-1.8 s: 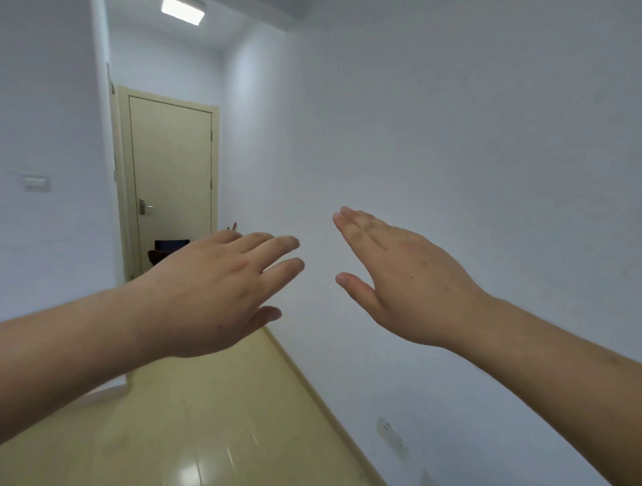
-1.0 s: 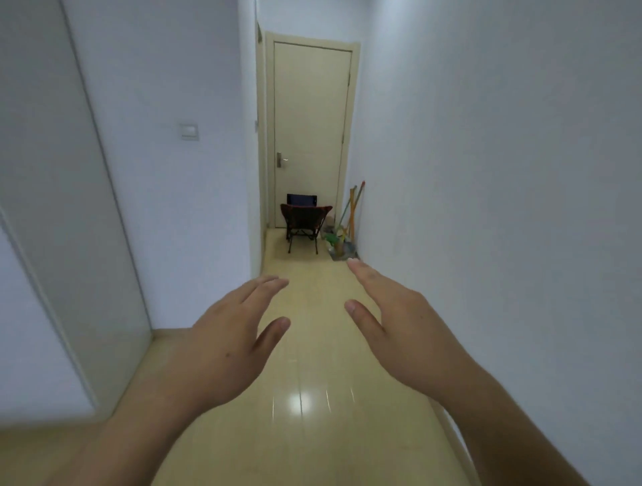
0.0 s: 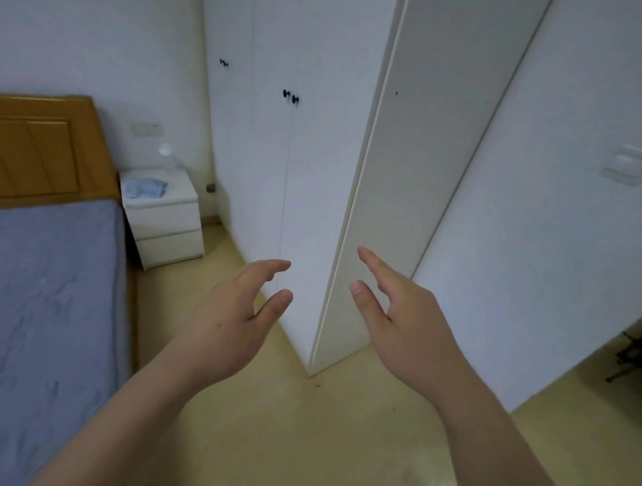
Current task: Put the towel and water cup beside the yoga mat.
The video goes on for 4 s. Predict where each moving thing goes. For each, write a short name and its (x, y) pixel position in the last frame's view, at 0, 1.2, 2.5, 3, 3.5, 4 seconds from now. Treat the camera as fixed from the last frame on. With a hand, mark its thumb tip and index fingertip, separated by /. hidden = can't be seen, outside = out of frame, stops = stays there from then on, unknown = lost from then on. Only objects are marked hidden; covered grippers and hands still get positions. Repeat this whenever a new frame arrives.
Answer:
left hand: (289, 290)/(292, 259) (154, 123)/(152, 116) (144, 123)/(144, 120) (148, 138)/(149, 137) (144, 179)/(148, 174) (146, 181)/(148, 180)
right hand: (358, 279)/(361, 241) (180, 113)/(179, 104) (156, 110)/(156, 110) (157, 123)/(156, 124) (155, 143)/(157, 144) (159, 153)/(162, 154)

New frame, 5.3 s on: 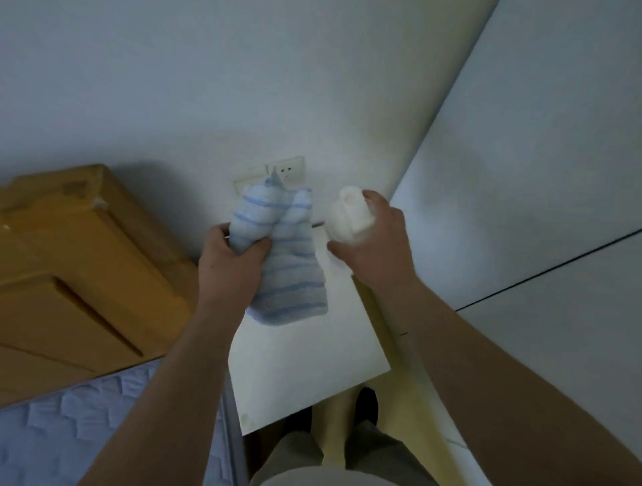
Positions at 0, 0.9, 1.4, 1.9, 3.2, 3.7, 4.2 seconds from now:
blue striped towel: (281, 256) outside hidden hidden hidden hidden hidden

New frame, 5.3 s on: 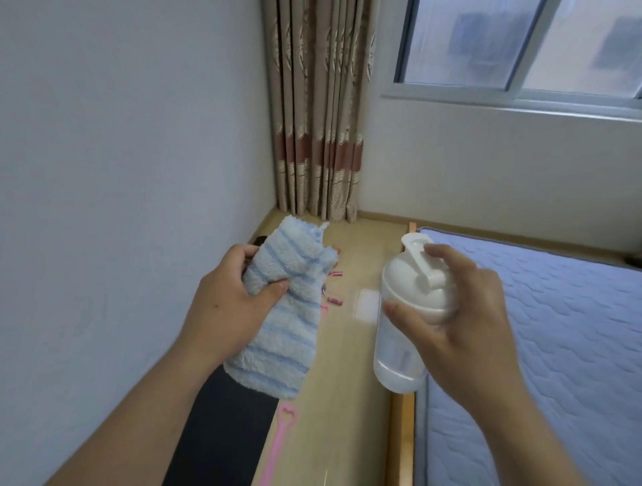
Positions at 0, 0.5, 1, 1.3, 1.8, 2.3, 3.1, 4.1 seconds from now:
blue striped towel: (284, 309) (351, 196) (374, 144) (372, 134) (352, 112) (323, 111) (323, 129) (305, 192)
clear shaker cup with white lid: (411, 313) (427, 180) (415, 130) (406, 119) (376, 93) (339, 88) (316, 116) (288, 190)
left hand: (289, 278)/(272, 257) (352, 179)/(341, 169) (377, 134)/(370, 128) (372, 126)/(366, 121) (349, 106)/(343, 102) (318, 106)/(312, 105) (320, 127)/(318, 130) (304, 193)/(304, 197)
right hand: (388, 311)/(427, 251) (412, 184)/(429, 153) (406, 137)/(419, 117) (399, 123)/(408, 108) (373, 98)/(375, 84) (339, 94)/(336, 82) (321, 120)/(311, 113) (294, 192)/(282, 190)

